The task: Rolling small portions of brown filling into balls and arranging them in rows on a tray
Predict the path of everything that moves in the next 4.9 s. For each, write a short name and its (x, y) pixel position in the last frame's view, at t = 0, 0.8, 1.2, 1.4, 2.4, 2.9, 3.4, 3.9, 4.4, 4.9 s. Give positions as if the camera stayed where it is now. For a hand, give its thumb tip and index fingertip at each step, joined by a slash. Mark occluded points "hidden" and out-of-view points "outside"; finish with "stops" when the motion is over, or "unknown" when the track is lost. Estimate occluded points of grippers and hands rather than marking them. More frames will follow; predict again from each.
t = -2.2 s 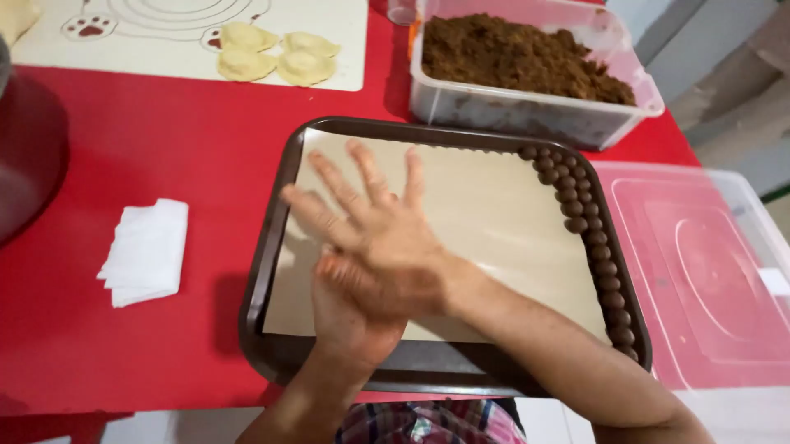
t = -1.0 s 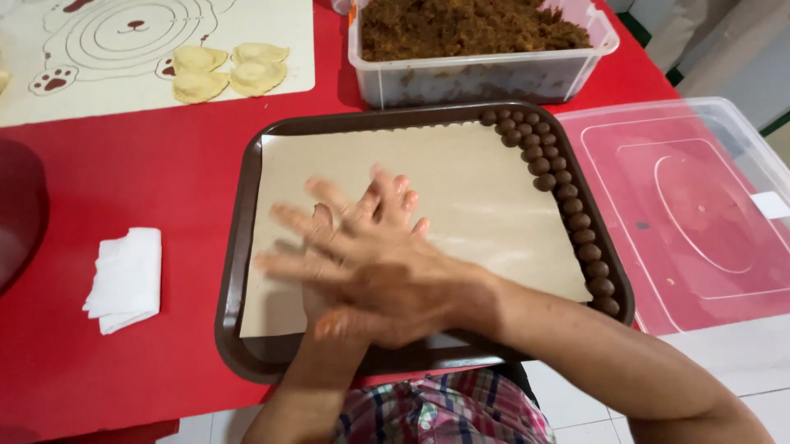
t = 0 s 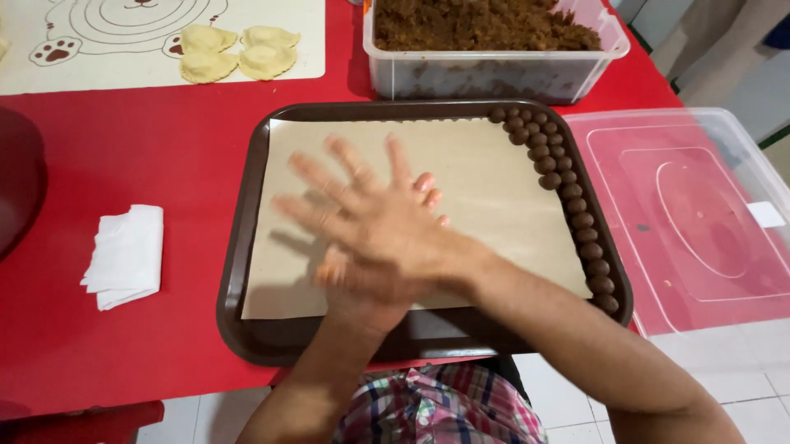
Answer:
brown filling ball: hidden hidden hidden hidden (477, 215) (554, 188) (556, 193) (556, 193) (555, 210) (548, 201)
left hand: (327, 212)/(389, 163) (359, 206)/(373, 164) (352, 218)/(381, 169) (365, 228)/(412, 187) (449, 169)/(477, 197) (509, 135)/(537, 156) (522, 154)/(529, 178) (548, 177)/(544, 178) (560, 208)/(547, 182) (556, 199)/(550, 187)
right hand: (321, 275)/(283, 199) (346, 298)/(278, 223) (342, 322)/(284, 242) (324, 293)/(286, 201) (556, 267)/(554, 231) (571, 273)/(558, 245) (566, 274)/(553, 252) (566, 276)/(556, 255) (569, 276)/(558, 256) (580, 276)/(563, 258)

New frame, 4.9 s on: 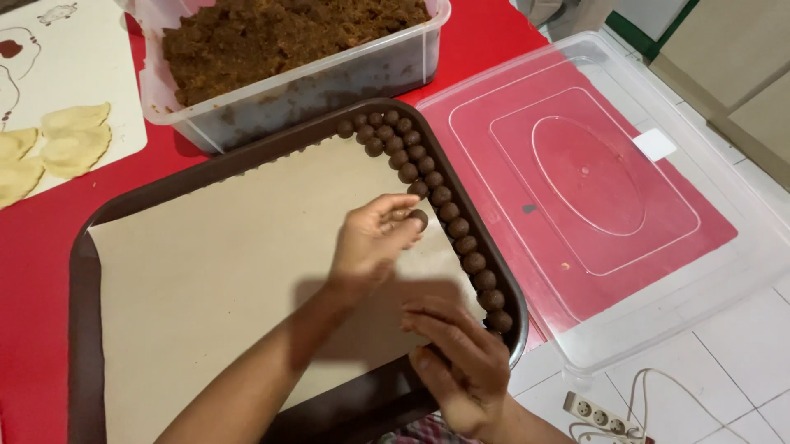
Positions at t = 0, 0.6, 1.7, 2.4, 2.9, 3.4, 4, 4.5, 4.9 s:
brown filling ball: (417, 220) (361, 292) (272, 388) (264, 395) (251, 390) (153, 383) (192, 352) (205, 369) (217, 382)
left hand: (420, 218)/(418, 200) (364, 313)/(356, 278) (268, 407)/(281, 348) (260, 396)/(287, 358) (230, 400)/(260, 362) (134, 355)/(157, 348) (127, 333)/(187, 277) (93, 402)/(85, 315) (149, 359)/(181, 304)
right hand: (421, 348)/(404, 327) (380, 325)/(374, 307) (290, 405)/(287, 378) (271, 408)/(268, 403) (273, 388)/(265, 374) (214, 83)/(199, 69) (82, 283)/(58, 216) (119, 383)/(58, 326) (190, 386)/(61, 354)

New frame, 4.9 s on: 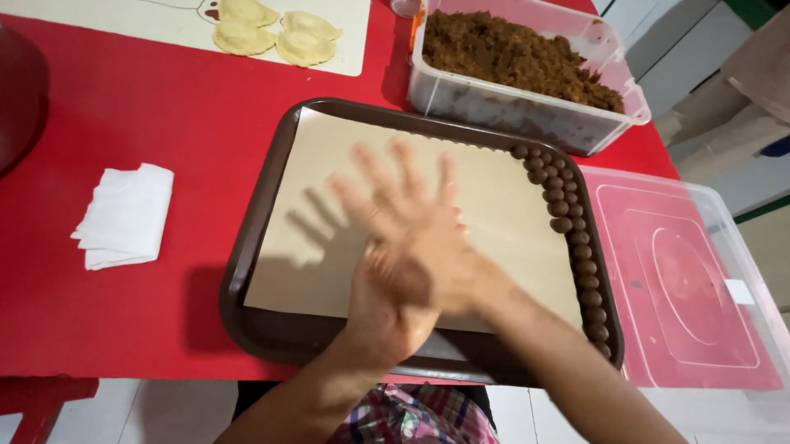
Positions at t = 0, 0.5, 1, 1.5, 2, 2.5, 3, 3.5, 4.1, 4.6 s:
brown filling ball: (394, 270) (405, 290) hidden hidden hidden hidden hidden (600, 245) (607, 230) (607, 230)
left hand: (395, 222)/(445, 197) (388, 228)/(397, 240) (390, 255)/(417, 206) (384, 232)/(381, 176) (441, 241)/(489, 220) (460, 250)/(493, 251) (483, 241)/(510, 277) (550, 190)/(553, 206) (545, 200)/(540, 219) (521, 176)/(521, 149)
right hand: (366, 263)/(336, 181) (397, 263)/(367, 181) (361, 277)/(344, 193) (415, 354)/(360, 257) (413, 271)/(411, 194) (461, 365)/(408, 261) (575, 392)/(557, 303) (623, 363)/(584, 308) (638, 355)/(586, 309) (627, 348)/(594, 305)

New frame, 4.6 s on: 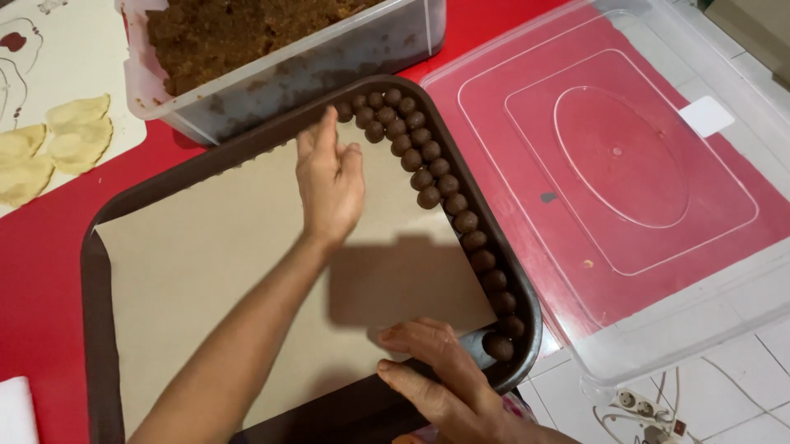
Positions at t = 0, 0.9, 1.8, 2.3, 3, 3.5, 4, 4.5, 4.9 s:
brown filling ball: (343, 111) (340, 133) (431, 218) stops
brown filling ball: (375, 131) (375, 131) (375, 131) (368, 138) (430, 241) (443, 234) stops
brown filling ball: (364, 116) (364, 116) (364, 116) (364, 116) (364, 116) (364, 116) (356, 142) (416, 237) (434, 250)
left hand: (351, 148)/(336, 114) (351, 145)/(337, 111) (432, 224)/(417, 221) (371, 163)/(367, 124) (425, 253)/(421, 247) (440, 251)/(426, 203) (371, 154)/(352, 138) (426, 242)/(416, 254) (436, 249)/(457, 248)
right hand: outside/(383, 367) (388, 431)/(367, 370) (386, 412)/(367, 382) (370, 390)/(362, 379) (380, 401)/(365, 386) (383, 400)/(366, 385) (381, 398)/(368, 384) (378, 403)/(370, 389) (392, 426)/(377, 393)

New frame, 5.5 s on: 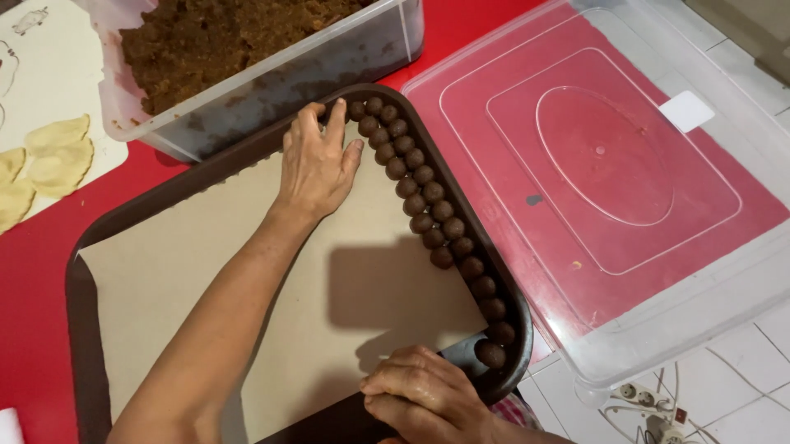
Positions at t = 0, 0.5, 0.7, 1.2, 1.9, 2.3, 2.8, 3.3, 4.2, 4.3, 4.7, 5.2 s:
brown filling ball: (330, 115) (346, 143) (370, 172) (455, 274) hidden hidden hidden hidden hidden hidden hidden hidden
lump of brown filling: hidden hidden hidden hidden hidden hidden hidden hidden (74, 215) (49, 328) (65, 438) (171, 424)
left hand: (357, 142)/(340, 101) (350, 147)/(346, 129) (410, 261)/(400, 269) (450, 280)/(451, 271) (259, 345)/(249, 312) (136, 349)/(131, 329) (153, 346)/(154, 330) (146, 348)/(153, 330) (47, 328)/(125, 286) (35, 335)/(99, 301) (28, 385)/(72, 344) (98, 382)/(122, 371)
right hand: outside/(369, 400) outside/(366, 400) outside/(366, 403) outside/(370, 402) (385, 276)/(356, 244) (188, 68)/(183, 68) (200, 54)/(209, 45) (212, 46)/(213, 42) (75, 206)/(48, 185) (53, 321)/(20, 308) outside outside

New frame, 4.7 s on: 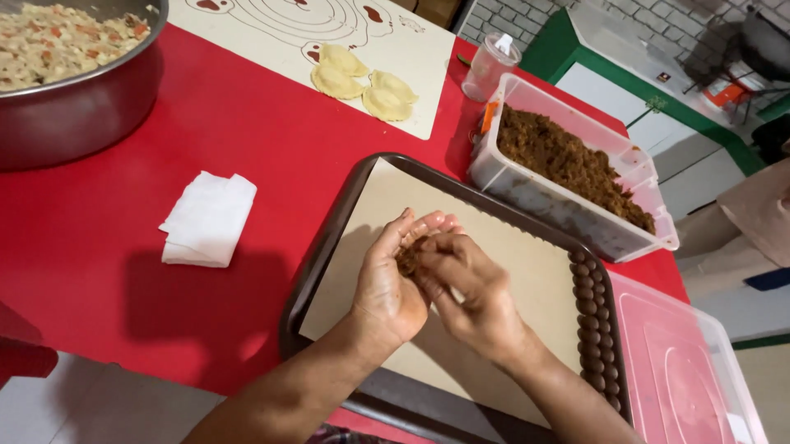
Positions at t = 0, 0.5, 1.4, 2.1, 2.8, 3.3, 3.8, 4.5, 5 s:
lump of brown filling: (411, 258) (443, 309) (436, 298) (422, 280) (408, 264) (415, 251) (432, 237) (441, 260) (447, 258)
left hand: (408, 210)/(438, 214) (427, 245)/(469, 258) (429, 236)/(484, 247) (391, 228)/(385, 238) (412, 246)/(415, 249) (394, 222)/(418, 230) (396, 209)/(426, 218) (449, 237)/(454, 237) (453, 240)/(455, 238)
right hand: (413, 275)/(409, 261) (490, 284)/(461, 233) (533, 235)/(526, 196) (527, 143)/(529, 154) (527, 151)/(534, 152) (539, 131)/(538, 132) (457, 236)/(452, 224) (445, 255)/(440, 250) (454, 252)/(449, 254)

